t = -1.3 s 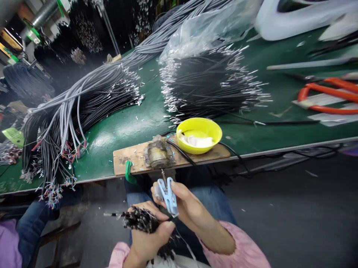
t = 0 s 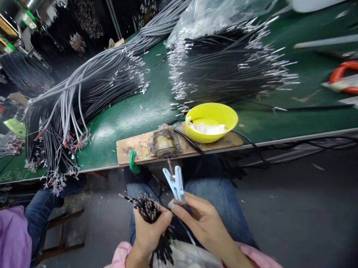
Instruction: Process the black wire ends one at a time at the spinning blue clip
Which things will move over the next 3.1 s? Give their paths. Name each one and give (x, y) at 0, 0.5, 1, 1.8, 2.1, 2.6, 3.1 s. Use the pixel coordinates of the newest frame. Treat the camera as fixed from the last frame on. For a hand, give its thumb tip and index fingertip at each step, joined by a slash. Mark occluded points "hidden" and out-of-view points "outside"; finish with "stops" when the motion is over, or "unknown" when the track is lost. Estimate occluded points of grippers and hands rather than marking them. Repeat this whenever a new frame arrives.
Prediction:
bundle of black wires: (150, 214) (152, 223) (149, 217) (147, 216) (152, 216) (152, 215) (152, 223)
left hand: (174, 210)/(166, 220) (176, 224)/(173, 223) (166, 214)/(163, 228) (163, 205)/(161, 215) (169, 216)/(166, 221) (169, 211)/(165, 224) (173, 227)/(170, 230)
right hand: (168, 204)/(174, 217) (179, 209)/(177, 219) (173, 205)/(172, 212) (176, 207)/(174, 214) (177, 215)/(175, 220) (173, 211)/(172, 214) (174, 210)/(179, 221)

